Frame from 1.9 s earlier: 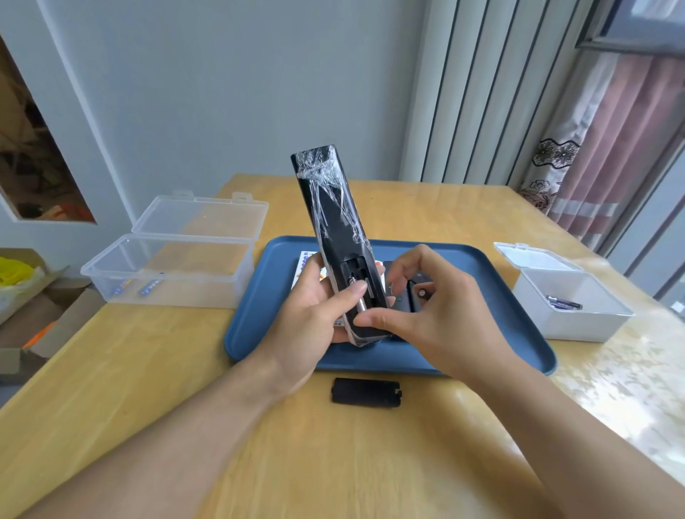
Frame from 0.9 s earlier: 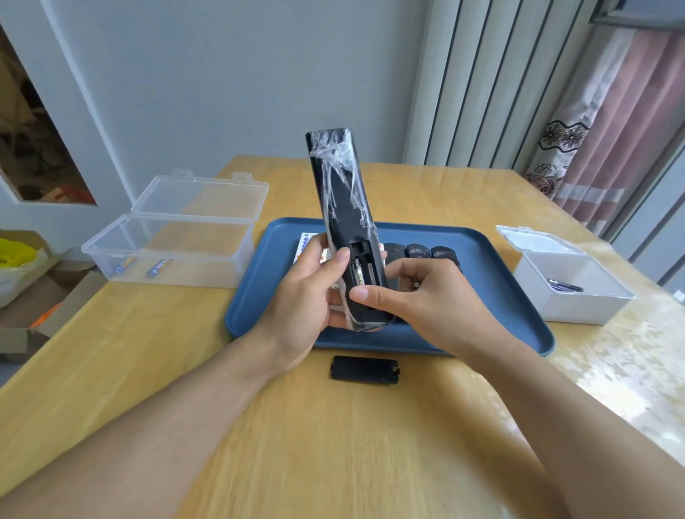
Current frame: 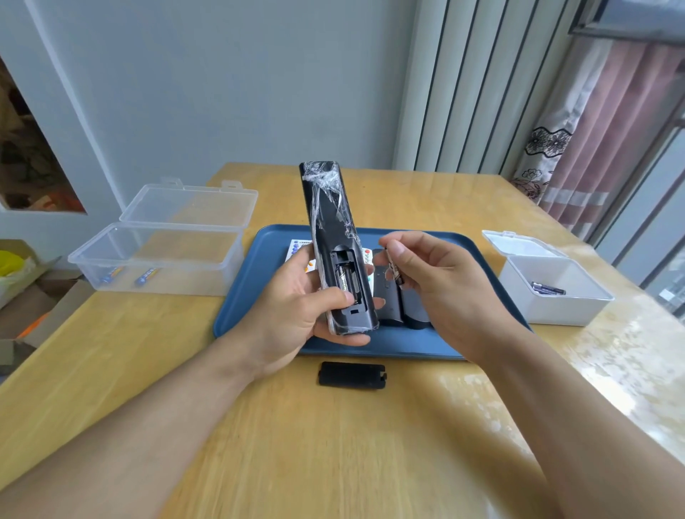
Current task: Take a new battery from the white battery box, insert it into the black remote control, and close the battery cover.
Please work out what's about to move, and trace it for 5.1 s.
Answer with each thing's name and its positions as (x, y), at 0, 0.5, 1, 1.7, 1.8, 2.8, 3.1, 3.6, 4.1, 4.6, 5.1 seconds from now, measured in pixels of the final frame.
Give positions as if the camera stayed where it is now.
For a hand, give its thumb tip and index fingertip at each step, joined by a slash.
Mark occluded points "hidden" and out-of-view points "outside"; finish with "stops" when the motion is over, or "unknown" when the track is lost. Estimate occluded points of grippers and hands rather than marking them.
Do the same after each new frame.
black remote in plastic wrap: (337, 247) (337, 250) (344, 261) (346, 258) (351, 256) (317, 236) (300, 229) (299, 226) (318, 235) (331, 240) (350, 249)
black battery cover: (352, 376) (352, 376) (352, 376) (352, 376) (352, 376) (352, 376) (352, 376) (353, 384) (369, 273) (370, 264) (348, 296)
silver battery: (342, 279) (334, 292) (336, 300) (336, 294) (338, 295) (319, 279) (309, 257) (306, 254) (318, 264) (323, 277) hidden
silver battery: (394, 268) (369, 275) (364, 281) (360, 279) (357, 281) (326, 278) (317, 259) (315, 254) (327, 265) (333, 277) hidden
left hand: (351, 300)/(356, 256) (343, 273)/(358, 248) (345, 279)/(369, 256) (341, 253)/(363, 233) (345, 255)/(364, 228) (319, 243)/(311, 213) (314, 266)/(307, 209) (320, 273)/(314, 221) (330, 268)/(337, 229) (330, 248)/(337, 212) (343, 260)/(350, 222)
right hand: (391, 245)/(379, 247) (382, 255)/(373, 254) (372, 260)/(369, 261) (371, 259)/(371, 261) (365, 266)/(370, 264) (343, 293)/(331, 260) (342, 334)/(351, 320) (351, 401)/(347, 367) (373, 285)/(373, 271) (382, 253)/(391, 239) (352, 283)/(356, 260)

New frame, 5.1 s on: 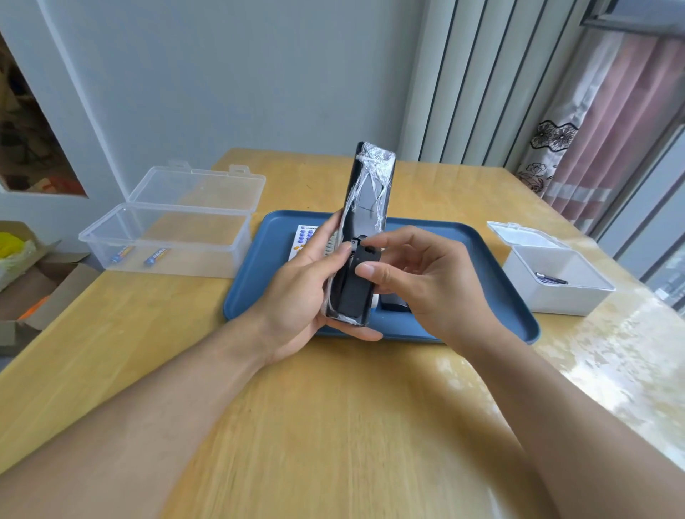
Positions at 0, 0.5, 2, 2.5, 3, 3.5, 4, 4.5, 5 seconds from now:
black remote in plastic wrap: (361, 233) (359, 236) (282, 195) (273, 231) (275, 229) (278, 230) (279, 231) (267, 256) (267, 256)
transparent storage box: (173, 233) (173, 233) (173, 233) (173, 233) (173, 233) (173, 233) (173, 233) (144, 224) (131, 220)
gray remote with white face: (303, 242) (303, 242) (303, 242) (303, 242) (303, 242) (303, 242) (309, 261) stops
left hand: (353, 244)/(361, 206) (350, 246)/(362, 209) (300, 234)/(285, 192) (285, 256)/(284, 229) (289, 255)/(287, 240) (293, 257)/(285, 238) (277, 251)/(284, 238) (236, 250)/(212, 222) (232, 248)/(226, 235)
right hand: (364, 265)/(367, 243) (368, 254)/(371, 237) (356, 281)/(362, 272) (310, 299)/(301, 266) (313, 300)/(306, 270) (312, 301)/(308, 279) (318, 299)/(315, 275) (325, 304)/(319, 274) (324, 305)/(313, 275)

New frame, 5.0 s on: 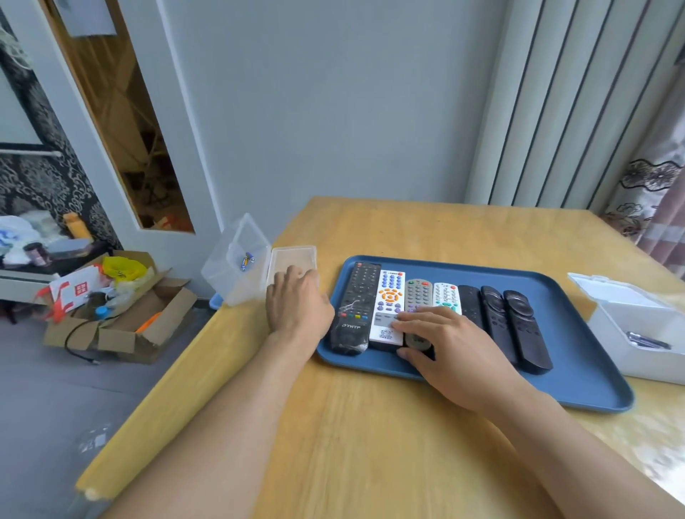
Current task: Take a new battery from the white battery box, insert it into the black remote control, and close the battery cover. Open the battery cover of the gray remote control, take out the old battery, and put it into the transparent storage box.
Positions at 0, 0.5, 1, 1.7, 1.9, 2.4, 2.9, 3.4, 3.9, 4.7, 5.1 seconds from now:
transparent storage box: (248, 265) (251, 263) (256, 274) (268, 273) (270, 277) stops
gray remote with white face: (389, 307) (389, 307) (389, 307) (389, 307) (389, 307) (388, 306) (388, 300) (447, 251) (408, 268) (402, 266) (363, 260)
gray battery cover: hidden hidden hidden hidden hidden hidden hidden hidden (458, 299) (458, 297) (439, 393)
left hand: (321, 290)/(315, 278) (237, 259)/(233, 257) (252, 295)/(249, 313) (318, 286)/(310, 299) (332, 283)/(320, 290) (315, 288)/(322, 275) (335, 281)/(330, 267) (413, 300)/(413, 313) (433, 271)/(439, 289) (437, 286)/(439, 287) (379, 257)/(393, 253)
right hand: (400, 347)/(390, 319) (398, 348)/(391, 320) (379, 343)/(381, 295) (381, 346)/(379, 304) (382, 349)/(381, 311) (356, 341)/(391, 314) (376, 318)/(405, 321) (480, 268)/(476, 283) (466, 286)/(437, 301) (461, 294)/(465, 305) (432, 385)/(451, 378)

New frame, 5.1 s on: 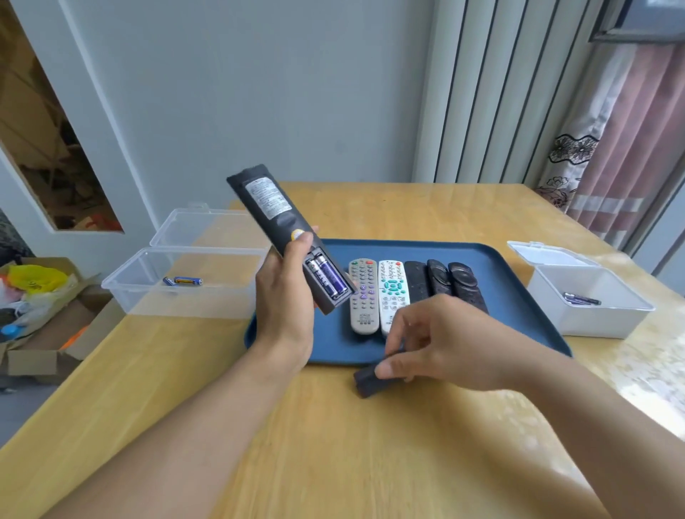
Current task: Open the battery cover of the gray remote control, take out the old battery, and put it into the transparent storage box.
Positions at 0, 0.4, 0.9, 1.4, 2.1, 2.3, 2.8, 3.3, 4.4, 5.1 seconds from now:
gray remote with white face: (291, 238) (335, 250) (356, 262) (357, 262) (366, 264) (358, 261) (366, 263) (369, 265) (355, 269) (318, 247)
gray battery cover: (380, 378) (388, 396) stops
purple battery: (332, 275) (345, 296) (363, 306) (362, 311) (376, 308) (383, 289) (396, 314) (409, 338) (426, 308) hidden
purple battery: (322, 279) (336, 296) (353, 306) (353, 311) (361, 314) (363, 315) (361, 313) (360, 310) (409, 356) (384, 318)
left hand: (308, 233)/(325, 226) (313, 234)/(363, 238) (336, 245)/(378, 256) (337, 245)/(381, 263) (344, 248)/(388, 273) (339, 247)/(386, 274) (353, 246)/(385, 274) (352, 249)/(383, 281) (338, 251)/(373, 271) (299, 232)/(343, 247)
right hand: (373, 370)/(395, 359) (370, 314)/(376, 301) (359, 324)/(353, 284) (345, 353)/(353, 292) (353, 328)/(370, 311) (369, 298)/(370, 294) (363, 327)/(356, 319) (363, 337)/(347, 326) (375, 319)/(383, 310) (389, 323)/(396, 330)

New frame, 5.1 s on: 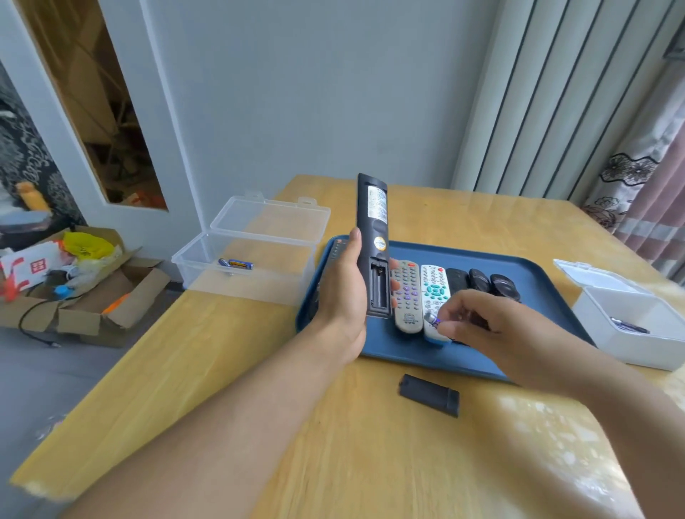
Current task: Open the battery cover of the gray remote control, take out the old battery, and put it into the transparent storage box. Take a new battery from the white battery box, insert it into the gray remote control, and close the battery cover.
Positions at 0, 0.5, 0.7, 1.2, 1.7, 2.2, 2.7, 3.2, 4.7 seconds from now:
gray remote with white face: (375, 245) (203, 185) (144, 190) (177, 198) (363, 207) (605, 275) (585, 270) (582, 265) (438, 247)
purple battery: (433, 319) (306, 223) (242, 247) (260, 267) hidden hidden hidden hidden hidden
left hand: (358, 229)/(401, 248) (181, 182)/(220, 189) (131, 200)/(163, 200) (157, 202)/(193, 202) (348, 198)/(374, 217) (597, 252)/(623, 293) (580, 248)/(601, 276) (576, 243)/(600, 271) (438, 241)/(454, 253)
right hand: (436, 324)/(442, 332) (311, 236)/(289, 229) (252, 256)/(241, 245) (275, 258)/(267, 251) (439, 215)/(429, 220) (653, 315)/(641, 308) (654, 315)/(656, 310) (634, 315)/(635, 318) (483, 261)/(473, 251)

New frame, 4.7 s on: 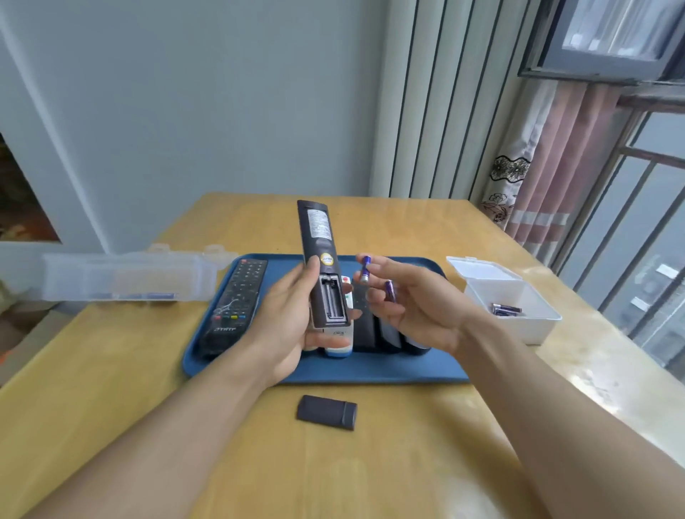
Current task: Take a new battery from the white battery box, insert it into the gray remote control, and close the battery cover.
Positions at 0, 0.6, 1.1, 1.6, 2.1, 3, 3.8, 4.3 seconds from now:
gray remote with white face: (323, 263) (349, 279) (347, 281) (345, 277) (322, 268) (323, 269) (325, 272) (313, 268)
purple battery: (365, 269) (353, 305) (348, 320) (349, 322) (336, 308) (341, 308) (344, 312) (332, 310)
purple battery: (390, 291) hidden hidden hidden (407, 286) (367, 295) (362, 290) (342, 307)
left hand: (320, 257)/(341, 267) (341, 275)/(367, 287) (348, 294)/(367, 288) (353, 296)/(365, 287) (333, 284)/(343, 279) (339, 283)/(344, 275) (347, 292)/(345, 277) (336, 286)/(337, 271)
right hand: (365, 272)/(356, 263) (358, 299)/(356, 284) (347, 320)/(367, 297) (344, 325)/(371, 304) (399, 293)/(379, 270) (362, 304)/(382, 291) (362, 295)/(375, 286) (347, 322)/(352, 306)

